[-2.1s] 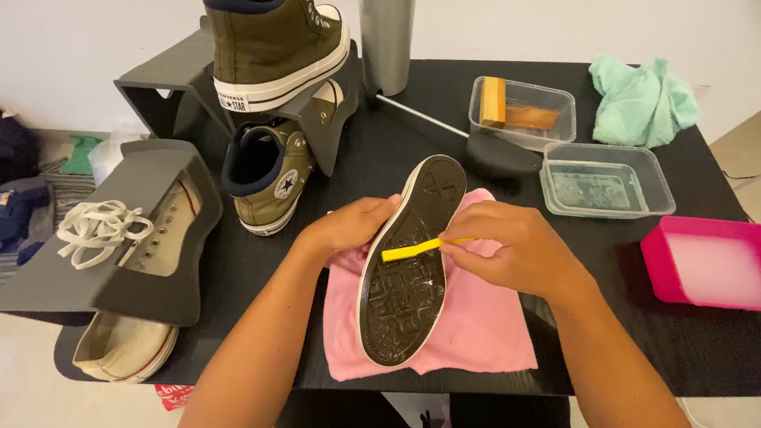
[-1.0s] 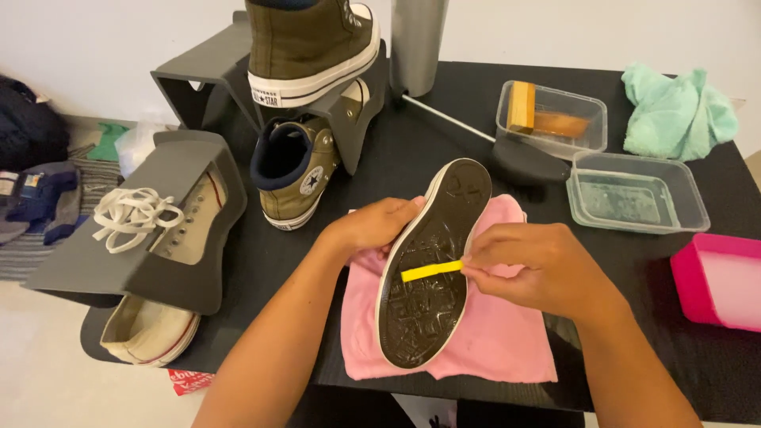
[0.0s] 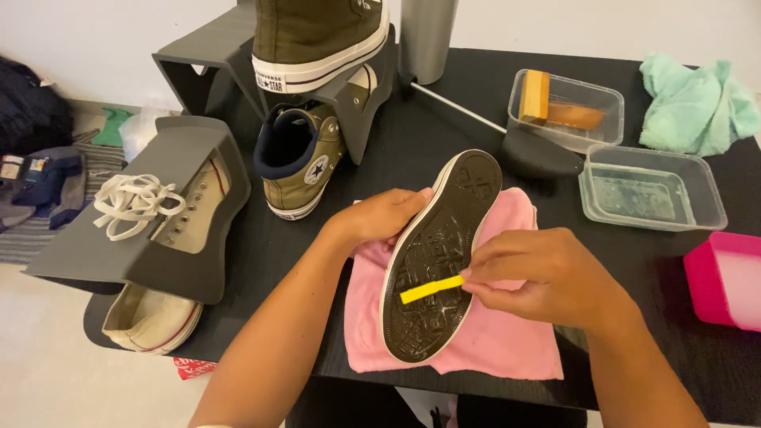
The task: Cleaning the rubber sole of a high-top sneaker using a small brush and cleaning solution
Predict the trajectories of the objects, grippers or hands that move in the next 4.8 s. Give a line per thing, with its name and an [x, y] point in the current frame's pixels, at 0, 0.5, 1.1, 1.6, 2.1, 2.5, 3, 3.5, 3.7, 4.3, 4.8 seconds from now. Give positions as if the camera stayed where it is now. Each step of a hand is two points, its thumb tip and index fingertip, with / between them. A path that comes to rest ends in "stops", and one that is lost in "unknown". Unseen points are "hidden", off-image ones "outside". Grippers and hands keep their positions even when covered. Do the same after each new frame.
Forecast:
yellow toothbrush: [452, 283] [460, 261] [472, 276] [503, 209] [498, 238] [460, 298] [442, 310] [407, 303] [424, 345] [407, 346] [407, 311]
left hand: [430, 197]/[428, 228] [435, 191]/[418, 229] [434, 191]/[420, 230] [434, 190]/[416, 226] [434, 192]/[412, 229] stops
right hand: [474, 283]/[470, 288] [475, 264]/[482, 266] [487, 281]/[484, 282] [515, 220]/[502, 203] [515, 246]/[486, 234] [483, 304]/[465, 298] [467, 313]/[457, 321] [440, 305]/[438, 303] [444, 357]/[440, 349] [430, 367]/[433, 351] [433, 325]/[433, 315]

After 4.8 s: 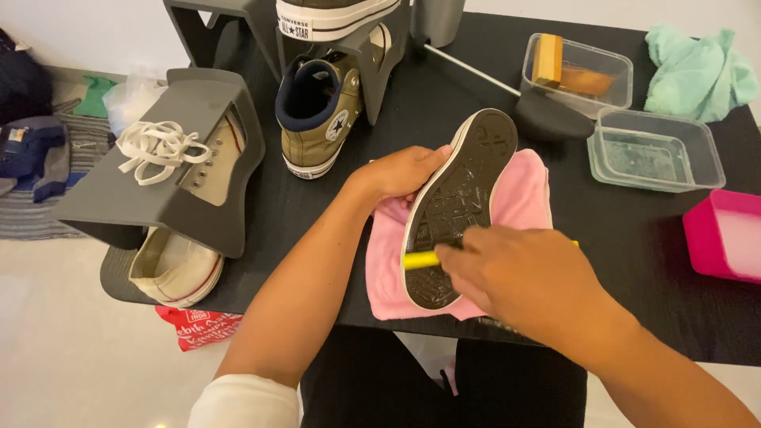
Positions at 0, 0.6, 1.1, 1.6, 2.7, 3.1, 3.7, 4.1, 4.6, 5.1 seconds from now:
yellow toothbrush: [433, 258] [464, 301] [507, 241] [519, 205] [537, 156] [541, 151] [541, 146] [541, 126] [526, 121] [515, 117]
right hand: [459, 270]/[458, 261] [488, 310]/[476, 306] [522, 247]/[512, 246] [529, 217]/[517, 212] [534, 167]/[525, 162] [538, 162]/[535, 153] [538, 153]/[533, 143] [542, 126]/[537, 118] [523, 124]/[514, 115] [521, 122]/[514, 116]

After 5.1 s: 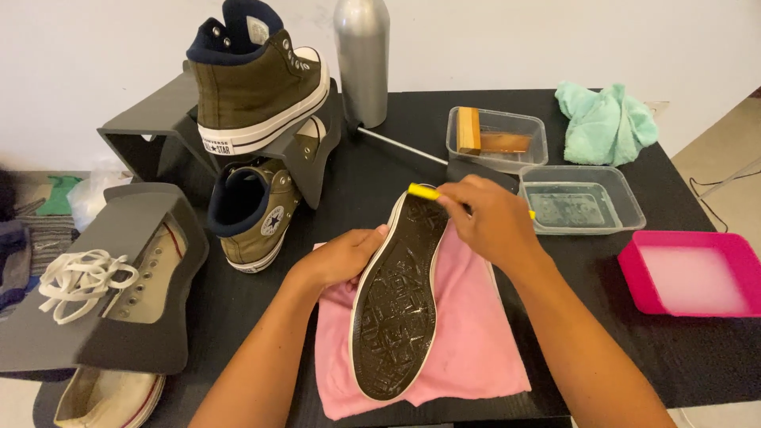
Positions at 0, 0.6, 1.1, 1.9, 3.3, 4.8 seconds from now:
yellow toothbrush: [438, 195] [432, 205] [437, 239] [456, 224] [416, 246] [411, 249]
right hand: [443, 199]/[436, 194] [442, 207]/[430, 202] [430, 243]/[417, 242] [453, 230]/[443, 225] [421, 246]/[421, 250] [415, 248]/[412, 249]

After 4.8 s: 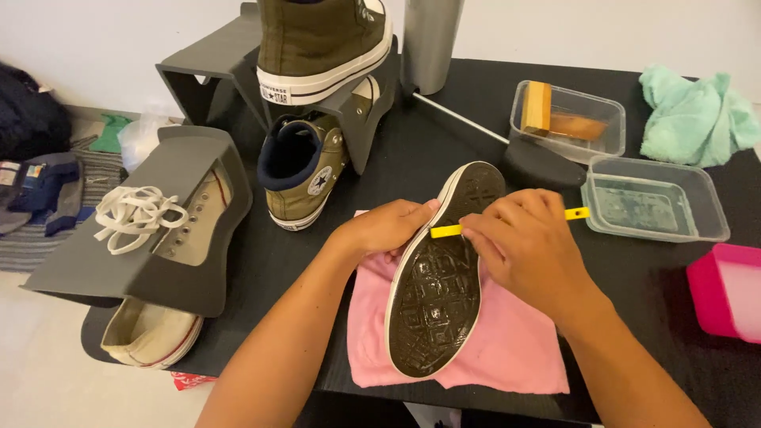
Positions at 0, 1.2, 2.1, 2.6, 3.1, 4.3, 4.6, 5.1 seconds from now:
yellow toothbrush: [464, 229] [468, 261] [486, 259] [467, 286] [452, 306] [446, 281] [468, 255] [461, 271]
left hand: [441, 202]/[422, 241] [435, 206]/[429, 241] [438, 202]/[435, 243] [440, 204]/[415, 240] [438, 207]/[412, 241] [442, 204]/[403, 234] [442, 202]/[411, 236] [442, 203]/[397, 236]
right hand: [469, 229]/[466, 230] [471, 268]/[458, 266] [482, 265]/[482, 273] [469, 293]/[457, 296] [458, 313]/[451, 314] [458, 278]/[455, 286] [465, 260]/[445, 257] [462, 277]/[436, 274]

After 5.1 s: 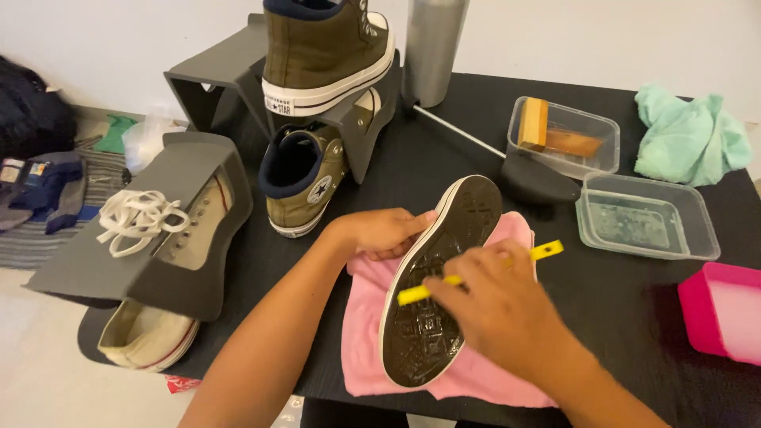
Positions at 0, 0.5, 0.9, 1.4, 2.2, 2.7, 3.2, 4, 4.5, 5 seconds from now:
yellow toothbrush: [454, 281] [458, 320] [444, 368] [407, 358] [429, 338] [393, 330] [411, 288] [450, 254] [473, 249] [636, 379]
left hand: [438, 213]/[394, 244] [438, 213]/[404, 248] [436, 215]/[404, 249] [436, 214]/[412, 253] [439, 214]/[416, 253] [438, 214]/[406, 242] [439, 214]/[413, 248] [434, 216]/[417, 246] [437, 214]/[422, 248] [441, 217]/[416, 254]
right hand: [455, 286]/[430, 283] [463, 337]/[430, 325] [430, 386]/[440, 378] [427, 363]/[417, 354] [415, 349]/[415, 342] [404, 331]/[406, 329] [423, 289]/[418, 295] [456, 257]/[453, 257] [475, 251]/[465, 243] outside

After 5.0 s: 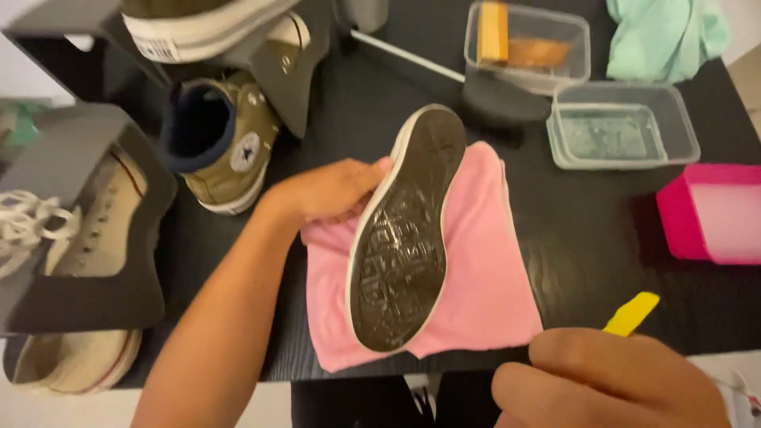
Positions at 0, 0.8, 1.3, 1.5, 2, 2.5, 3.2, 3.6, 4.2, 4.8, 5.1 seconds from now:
yellow toothbrush: [625, 321] [401, 260] [429, 181] [408, 215] [459, 151] [468, 157] [482, 163] [479, 171] [461, 212] [464, 195] [463, 251]
right hand: outside [409, 264]/[408, 258] [440, 176]/[435, 183] [421, 217]/[418, 218] [463, 155]/[456, 150] [465, 164]/[454, 159] [476, 171]/[469, 161] [476, 178]/[466, 172] [457, 219]/[451, 220] [459, 202]/[452, 202] [466, 263]/[463, 264]

